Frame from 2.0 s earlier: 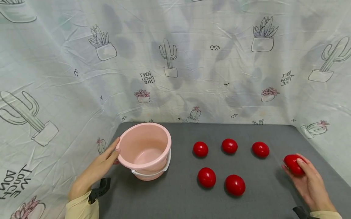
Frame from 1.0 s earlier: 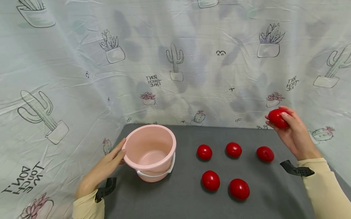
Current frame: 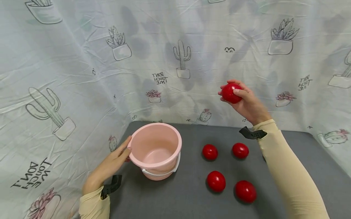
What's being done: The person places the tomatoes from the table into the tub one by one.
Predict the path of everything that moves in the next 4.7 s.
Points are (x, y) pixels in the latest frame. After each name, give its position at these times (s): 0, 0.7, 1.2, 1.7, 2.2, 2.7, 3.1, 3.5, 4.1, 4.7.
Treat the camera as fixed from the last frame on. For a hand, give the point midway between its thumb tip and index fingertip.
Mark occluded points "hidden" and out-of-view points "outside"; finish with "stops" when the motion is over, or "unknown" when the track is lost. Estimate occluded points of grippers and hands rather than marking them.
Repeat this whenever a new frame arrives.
red tomato: (232, 93) (201, 92) (180, 96) (165, 102) (158, 110) (152, 120) (148, 129) (148, 133) (151, 141) (154, 144)
right hand: (229, 85) (196, 84) (174, 88) (158, 96) (151, 104) (144, 117) (139, 128) (139, 135) (141, 144) (143, 147)

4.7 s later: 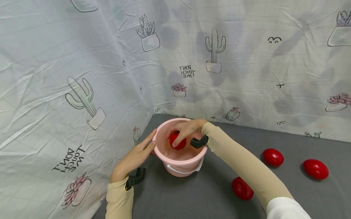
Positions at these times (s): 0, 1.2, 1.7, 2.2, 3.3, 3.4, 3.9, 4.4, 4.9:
red tomato: (178, 141) (187, 156) stops
red tomato: (315, 169) (315, 169) (315, 169) (315, 169) (315, 169) (315, 169) (322, 168) (326, 167) (330, 161)
right hand: (168, 143) (172, 124) (227, 118) unknown

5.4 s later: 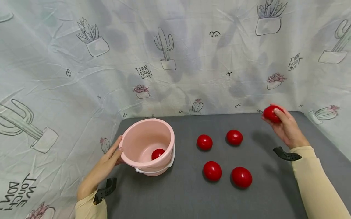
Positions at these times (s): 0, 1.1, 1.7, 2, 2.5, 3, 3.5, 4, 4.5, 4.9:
red tomato: (273, 114) (238, 83) (207, 82) (191, 87) (164, 99) (149, 110) (140, 117) (140, 132) (145, 152) (145, 152)
right hand: (272, 107) (235, 75) (201, 76) (184, 83) (156, 97) (141, 108) (130, 116) (130, 136) (129, 138) (129, 135)

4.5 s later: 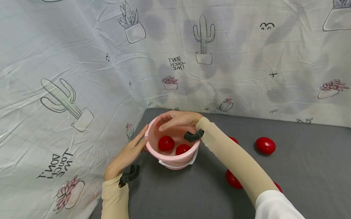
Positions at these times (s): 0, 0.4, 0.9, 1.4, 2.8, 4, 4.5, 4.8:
red tomato: (279, 187) (279, 187) (279, 187) (279, 187) (273, 193) (281, 170) (272, 134) (259, 112)
right hand: (154, 130) (154, 126) (160, 118) (216, 125) (261, 185) (273, 163) (265, 127) (250, 104)

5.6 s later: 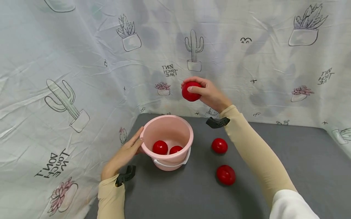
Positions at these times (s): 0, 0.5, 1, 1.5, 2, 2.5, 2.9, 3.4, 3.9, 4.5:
red tomato: (192, 91) (167, 103) (162, 116) (161, 127) (161, 131) (162, 132) (173, 142) stops
right hand: (184, 85) (158, 98) (153, 113) (151, 127) (151, 133) (152, 135) (150, 134) (151, 121) (216, 95) (271, 126)

